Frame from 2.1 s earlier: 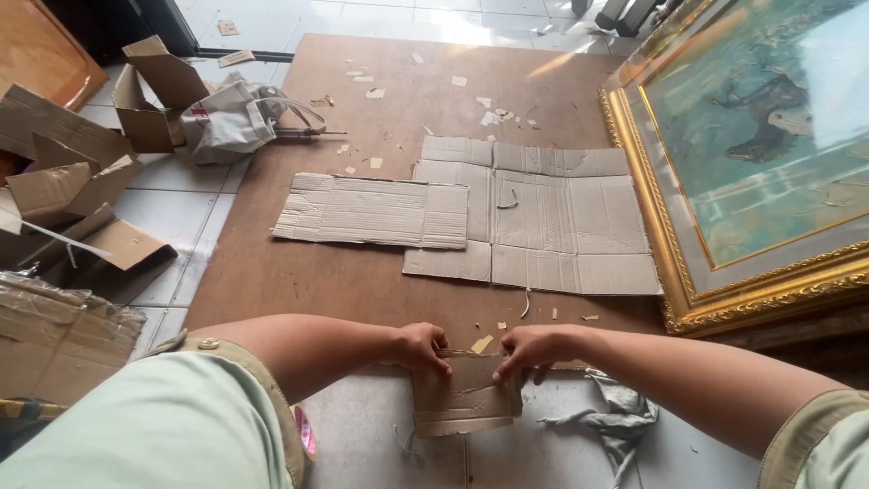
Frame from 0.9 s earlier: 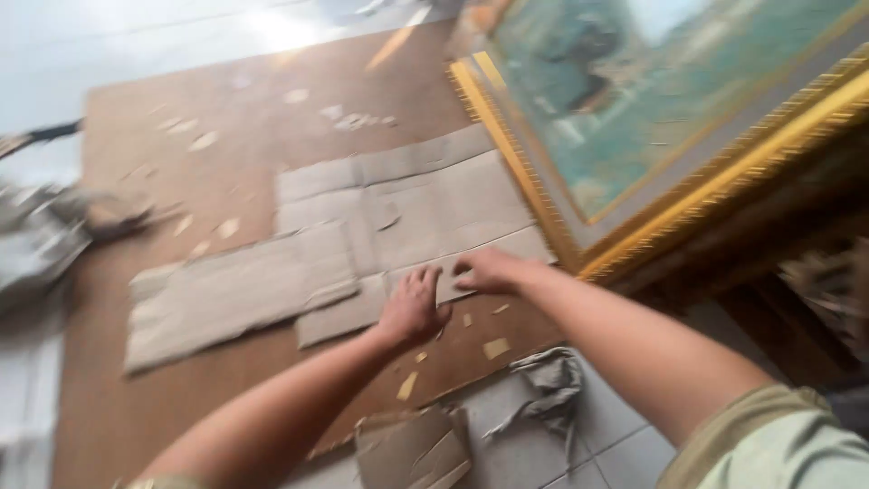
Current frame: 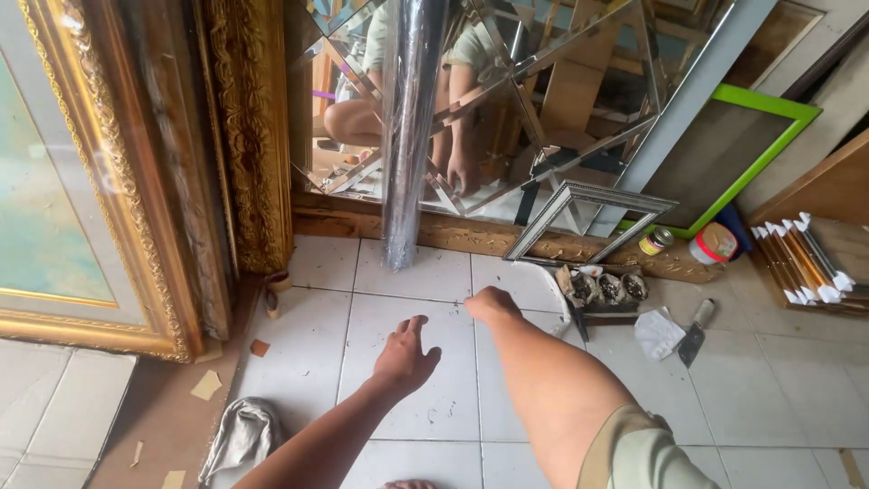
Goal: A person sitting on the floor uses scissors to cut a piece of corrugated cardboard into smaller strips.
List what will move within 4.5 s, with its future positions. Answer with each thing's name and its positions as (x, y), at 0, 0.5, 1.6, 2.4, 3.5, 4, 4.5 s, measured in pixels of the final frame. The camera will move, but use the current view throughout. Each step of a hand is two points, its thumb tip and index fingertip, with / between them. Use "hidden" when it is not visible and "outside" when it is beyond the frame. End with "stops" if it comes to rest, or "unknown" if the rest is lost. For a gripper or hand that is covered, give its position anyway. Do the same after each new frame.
left hand: (432, 354)/(421, 319) (261, 440)/(264, 418) outside unknown
right hand: (472, 304)/(479, 309) (247, 415)/(270, 406) outside outside outside outside outside

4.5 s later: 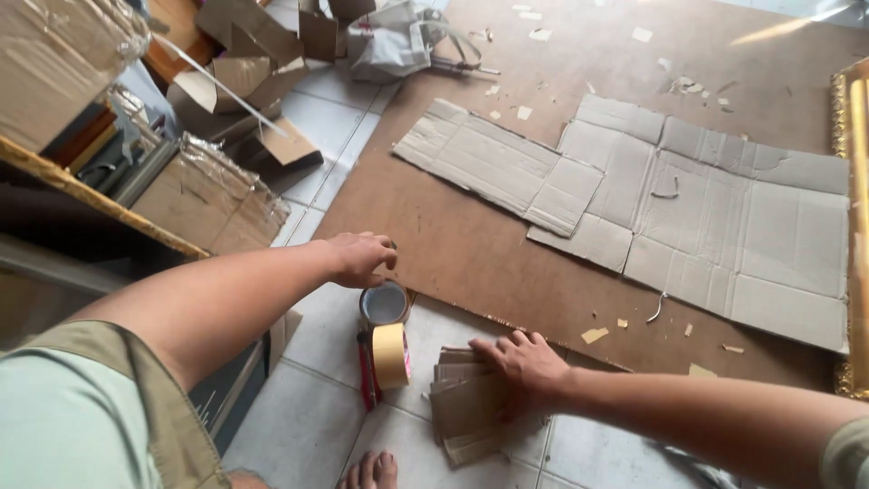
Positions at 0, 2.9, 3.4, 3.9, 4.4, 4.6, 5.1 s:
black-handled scissors: hidden hidden hidden (474, 50) (540, 127) (575, 153) (673, 248)
stack of small cardboard pieces: (475, 405) hidden hidden hidden hidden (511, 312) (511, 312)
white cloth tote bag: (391, 41) (390, 63) (396, 68) (402, 67) (396, 54) stops
right hand: (505, 417)/(475, 345) (423, 68)/(436, 64) (414, 58)/(440, 56) (445, 32)/(466, 56) (539, 136)/(544, 133) (577, 164)/(575, 172) (647, 250)/(633, 263)

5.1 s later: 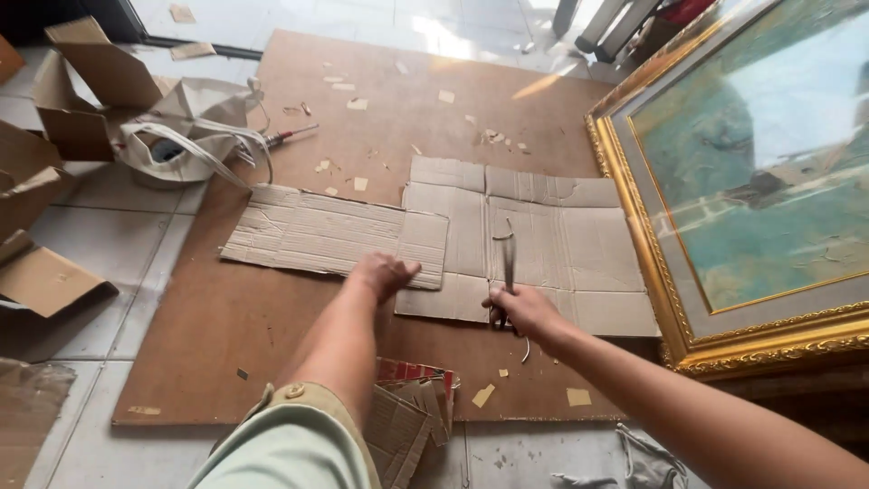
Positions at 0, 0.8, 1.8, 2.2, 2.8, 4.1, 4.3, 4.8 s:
long corrugated cardboard piece: (335, 238) (335, 238) (376, 137) (370, 264) (388, 257) (384, 267) (395, 269) (400, 270)
black-handled scissors: (506, 283) (433, 274) (523, 268) (487, 354) (487, 361) (487, 345) (490, 339) (495, 330)
left hand: (386, 277)/(401, 268) (373, 298)/(368, 262) (444, 171)/(438, 174) (427, 281)/(432, 281) (441, 282)/(445, 279) (440, 288)/(444, 289) (449, 296)/(454, 296) (461, 289)/(456, 295)
right hand: (488, 291)/(481, 304) (414, 281)/(419, 291) (493, 283)/(490, 279) (488, 363)/(464, 350) (489, 362)/(464, 364) (480, 333)/(470, 342) (485, 323)/(473, 336) (482, 311)/(481, 329)

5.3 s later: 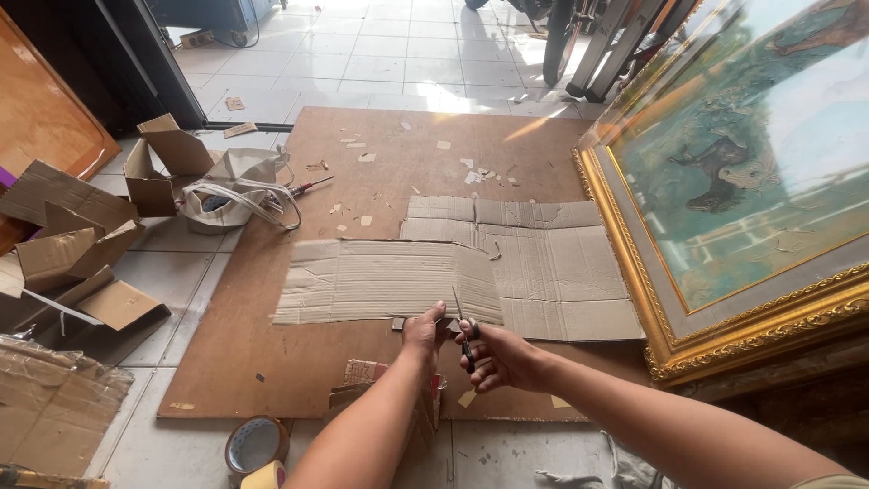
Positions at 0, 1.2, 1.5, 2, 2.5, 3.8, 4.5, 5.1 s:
long corrugated cardboard piece: (387, 283) (375, 279) (372, 274) (394, 296) (433, 303) (432, 310) (430, 271) (421, 275)
black-handled scissors: (464, 333) (482, 328) (492, 305) (492, 304) (497, 314) (523, 317) (524, 294) (470, 328)
left hand: (445, 300)/(433, 310) (438, 296)/(424, 306) (437, 294)/(418, 305) (452, 300)/(437, 309) (473, 315)/(476, 316) (485, 340)/(489, 341) (446, 299)/(439, 307) (451, 290)/(453, 306)
right hand: (462, 321)/(460, 342) (481, 311)/(481, 340) (501, 280)/(489, 306) (497, 288)/(488, 309) (492, 297)/(495, 316) (518, 305)/(522, 319) (509, 296)/(521, 283) (467, 333)/(461, 344)

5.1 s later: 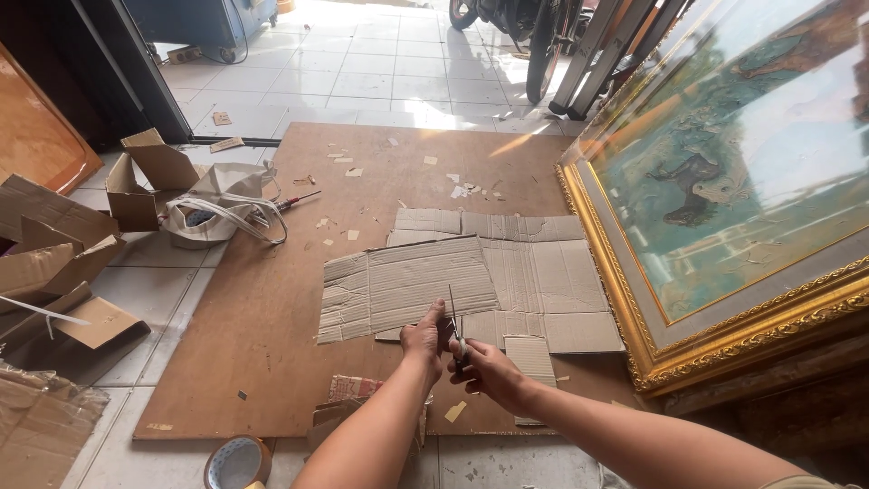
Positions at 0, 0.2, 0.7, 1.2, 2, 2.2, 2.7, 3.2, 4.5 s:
long corrugated cardboard piece: (407, 287) (411, 287) (404, 300) (415, 302) (419, 311) (396, 288) (388, 292) (421, 294) (440, 319)
black-handled scissors: (456, 340) (459, 338) (461, 349) (466, 350) (471, 351) (459, 345) (489, 309) (485, 323) (495, 332)
left hand: (437, 302)/(440, 317) (441, 305)/(444, 320) (439, 313)/(443, 322) (450, 320)/(454, 328) (438, 317)/(449, 333) (424, 305)/(427, 332) (422, 319)/(419, 344) (456, 317)/(454, 332) (476, 334)/(475, 350)
right hand: (454, 344)/(448, 356) (455, 342)/(452, 361) (452, 350)/(451, 365) (458, 344)/(462, 360) (465, 334)/(465, 362) (458, 335)/(448, 362) (493, 295)/(481, 319) (481, 308)/(478, 331) (486, 315)/(499, 328)

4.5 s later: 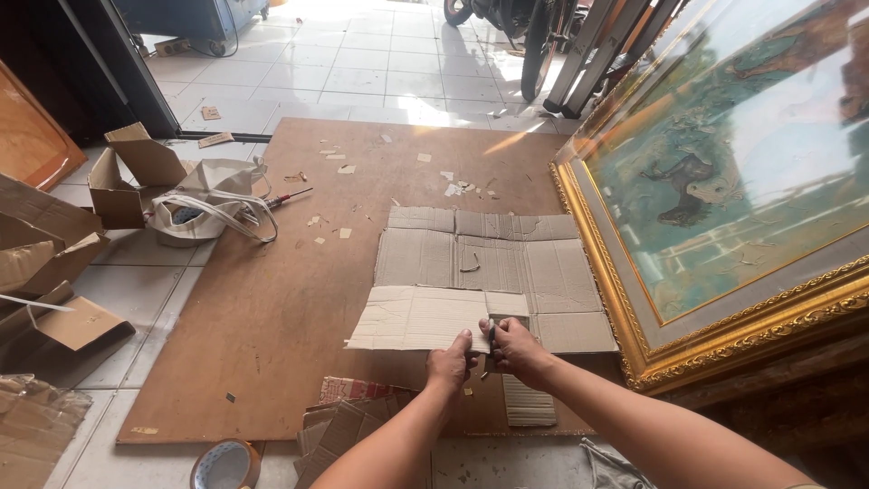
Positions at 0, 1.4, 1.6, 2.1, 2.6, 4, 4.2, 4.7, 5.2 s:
long corrugated cardboard piece: (434, 319) (414, 288) (423, 290) (438, 294) (437, 295) (453, 309) (425, 294) (427, 294) (449, 299)
black-handled scissors: (490, 333) (504, 351) (468, 363) (469, 352) (472, 362) (483, 358) (473, 360) (479, 343) (488, 341)
left hand: (471, 334)/(470, 351) (411, 309)/(399, 325) (418, 314)/(421, 320) (433, 318)/(438, 327) (432, 318)/(437, 325) (453, 334)/(455, 339) (430, 324)/(433, 336) (434, 326)/(428, 340) (453, 327)/(449, 333)
right hand: (481, 315)/(494, 329) (486, 346)/(491, 344) (464, 363)/(451, 367) (465, 350)/(451, 361) (459, 360)/(460, 372) (469, 351)/(481, 368) (471, 349)/(453, 376) (483, 326)/(466, 353) (476, 329)/(475, 344)

